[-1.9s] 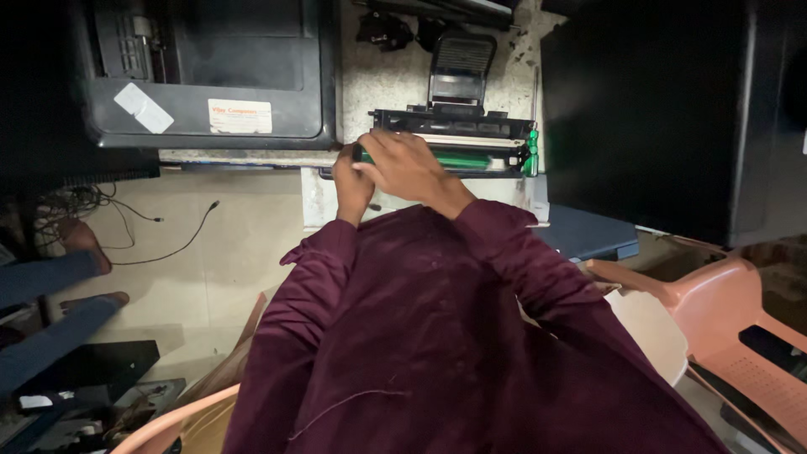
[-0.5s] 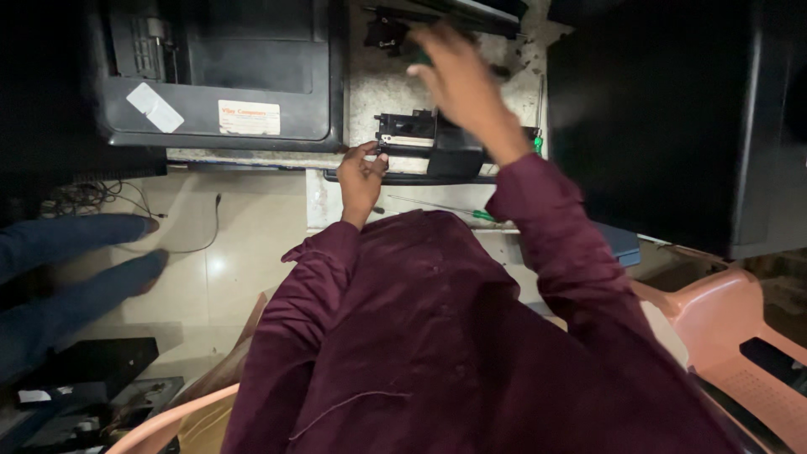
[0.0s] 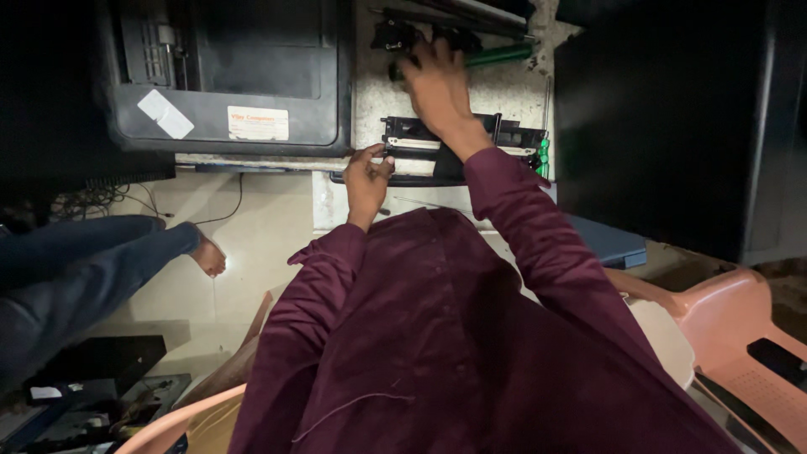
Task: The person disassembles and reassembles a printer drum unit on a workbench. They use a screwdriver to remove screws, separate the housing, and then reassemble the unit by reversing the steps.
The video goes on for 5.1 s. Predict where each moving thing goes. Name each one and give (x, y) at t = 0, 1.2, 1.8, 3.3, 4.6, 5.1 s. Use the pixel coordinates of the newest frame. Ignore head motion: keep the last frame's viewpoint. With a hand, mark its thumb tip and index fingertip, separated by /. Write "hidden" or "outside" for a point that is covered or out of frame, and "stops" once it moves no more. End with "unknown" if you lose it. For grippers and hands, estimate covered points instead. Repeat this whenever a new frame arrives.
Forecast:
green drum roller: (464, 61) (421, 15) (450, 32) stops
left hand: (392, 160)/(385, 145) (394, 157)/(387, 143) (397, 159)/(389, 144) (395, 163)/(387, 148) (412, 158)/(391, 113) (408, 152)/(391, 104)
right hand: (414, 87)/(404, 61) (456, 54)/(460, 37) (514, 162)/(493, 177) (585, 195)/(531, 180) (530, 154)/(541, 154) (557, 148)/(551, 143)

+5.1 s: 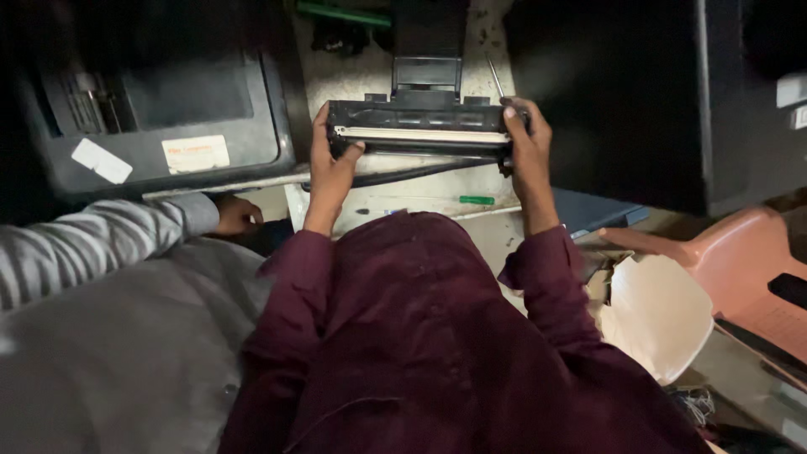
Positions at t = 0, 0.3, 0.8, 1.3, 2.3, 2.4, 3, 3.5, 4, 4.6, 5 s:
black Samsung toner cartridge with handle: (420, 129) (429, 122) (430, 109) (426, 106) (442, 115) (443, 115) (461, 119) (460, 140) (469, 156) (467, 161) (448, 145)
left hand: (360, 148)/(331, 102) (369, 137)/(336, 89) (361, 122)/(331, 73) (348, 110)/(329, 73) (323, 121)/(307, 80) (322, 123)/(306, 81) (335, 198)/(317, 120) (379, 235)/(329, 158) (406, 263)/(352, 193) (400, 267)/(348, 199) (351, 244)/(284, 149)
right hand: (509, 114)/(504, 110) (528, 102)/(519, 106) (532, 88)/(521, 90) (528, 90)/(518, 101) (566, 77)/(547, 85) (572, 77)/(555, 83) (576, 40)/(556, 46) (551, 43)/(534, 53) (547, 50)/(533, 58) (546, 53)/(532, 57) (552, 58)/(535, 64)

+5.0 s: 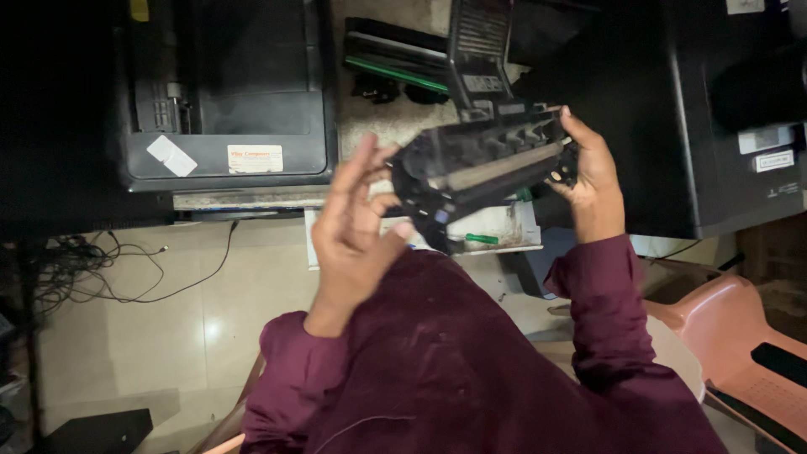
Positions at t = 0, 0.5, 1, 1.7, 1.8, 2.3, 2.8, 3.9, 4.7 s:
black Samsung toner cartridge with handle: (485, 164) (427, 154) (429, 167) (402, 137) (402, 134) (392, 143) (272, 170) (260, 196) (341, 121)
green drum roller: (409, 78) (409, 78) (409, 78) (409, 78) (409, 78) (409, 78) (409, 78) (399, 80) (464, 129)
left hand: (413, 224)/(371, 139) (419, 203)/(413, 177) (418, 185)/(420, 166) (341, 118)/(348, 95) (335, 116)/(345, 92) (317, 117)/(333, 97) (227, 172)/(243, 146) (206, 204)/(229, 172) (347, 149)/(333, 124)
right hand: (566, 109)/(552, 113) (558, 122)/(539, 129) (573, 144)/(558, 150) (618, 243)/(576, 229) (615, 252)/(548, 200) (603, 262)/(521, 192) (475, 228)/(467, 225) (452, 100)/(447, 84) (470, 151)/(477, 123)

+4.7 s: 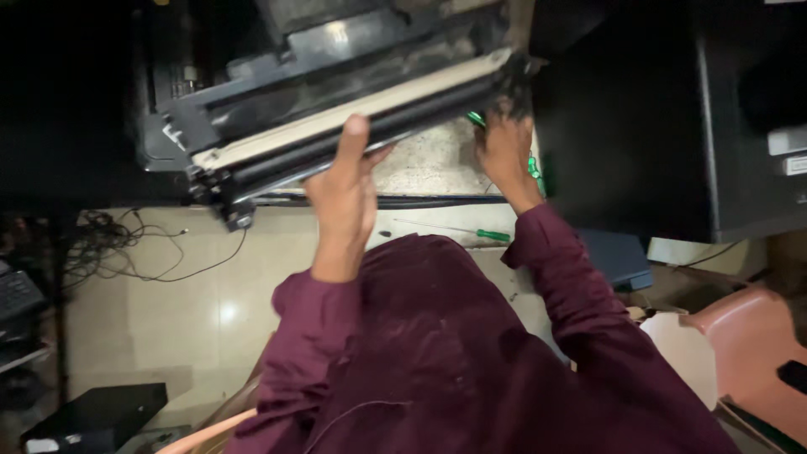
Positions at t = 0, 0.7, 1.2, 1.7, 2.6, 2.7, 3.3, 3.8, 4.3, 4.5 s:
black Samsung toner cartridge with handle: (351, 103) (376, 47) (356, 37) (324, 99) (318, 125) (320, 130) (308, 148) (303, 147) (302, 155) (304, 156)
green drum roller: (474, 119) (459, 109) (433, 143) hidden hidden hidden (464, 128) stops
left hand: (356, 130)/(344, 108) (435, 24)/(419, 20) (280, 41)/(305, 32) (240, 77)/(268, 45) (249, 109)/(275, 80) (253, 114)/(278, 86) (259, 140)/(280, 116) (265, 153)/(276, 126) (269, 160)/(282, 133) (267, 160)/(284, 133)
right hand: (480, 143)/(488, 116) (495, 146)/(497, 127) (475, 190)/(481, 173) (462, 201)/(461, 187) (458, 163)/(458, 145) (455, 163)/(455, 145) (439, 240)/(463, 203) (437, 223)/(443, 190) (441, 212)/(446, 188) (440, 214)/(448, 190)

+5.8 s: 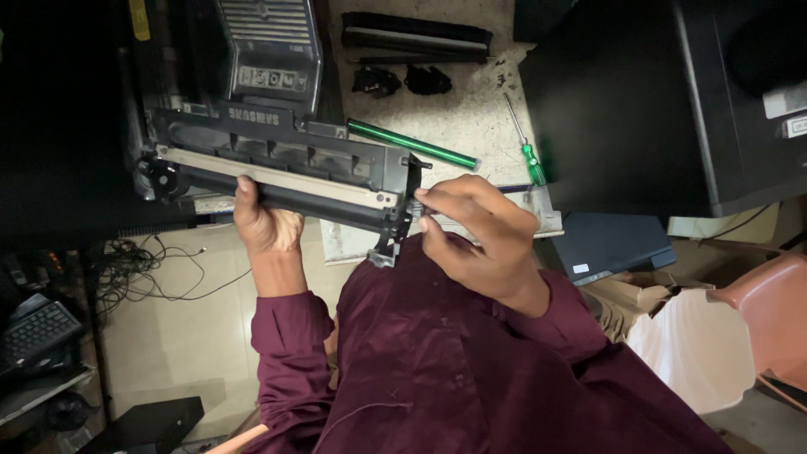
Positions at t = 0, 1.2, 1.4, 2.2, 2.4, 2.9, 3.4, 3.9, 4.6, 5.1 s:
black Samsung toner cartridge with handle: (277, 168) (275, 169) (277, 169) (239, 194) (246, 198) (299, 226) (302, 237) (308, 237) (328, 226) (420, 181)
green drum roller: (412, 144) (412, 144) (412, 144) (411, 145) (410, 143) (412, 98) (401, 53) (392, 59) (418, 53) (418, 53)
left hand: (242, 179)/(262, 148) (242, 184)/(252, 155) (246, 185)/(252, 153) (208, 214)/(218, 187) (218, 221)/(226, 193) (285, 239)/(276, 213) (291, 252)/(282, 229) (296, 252)/(292, 234) (319, 239)/(309, 218) (409, 193)/(406, 177)
right hand: (420, 218)/(421, 194) (428, 216)/(425, 193) (429, 212)/(428, 189) (447, 173)/(449, 151) (444, 174)/(445, 149) (462, 134)/(460, 116) (461, 76)/(455, 58) (448, 80)/(446, 62) (456, 109)/(456, 105) (552, 217)/(513, 202)

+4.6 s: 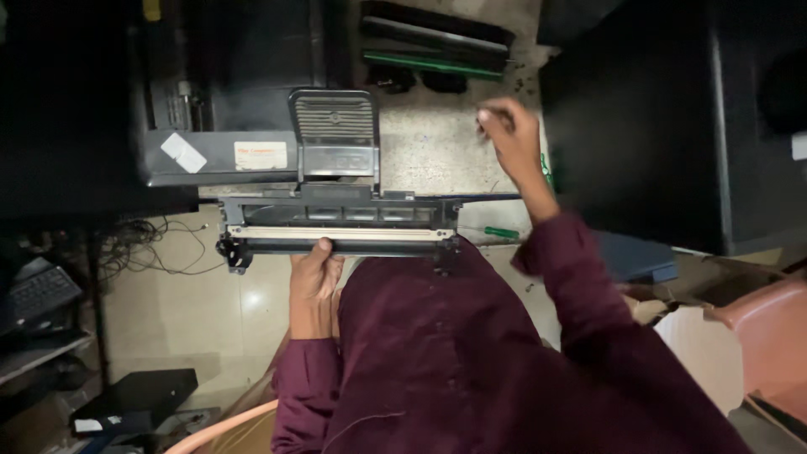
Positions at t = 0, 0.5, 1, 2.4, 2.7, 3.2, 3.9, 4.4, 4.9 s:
black Samsung toner cartridge with handle: (339, 227) (437, 191) (448, 178) (443, 160) stops
large green-handled screwdriver: (545, 164) (545, 164) (545, 164) (552, 161) (553, 163) (577, 172) (566, 172) (563, 168) (544, 167)
left hand: (329, 240)/(320, 217) (424, 200)/(423, 183) (431, 185)/(438, 179) (475, 174)/(479, 148) (484, 184)/(495, 136) (484, 186)/(496, 139) stops
right hand: (482, 117)/(482, 111) (572, 243)/(532, 223) (536, 213)/(516, 193) (544, 183)/(556, 173) (548, 181)/(562, 174) (600, 174)/(624, 168) (581, 172)/(599, 164) (575, 169)/(595, 160) (549, 155)/(567, 152)

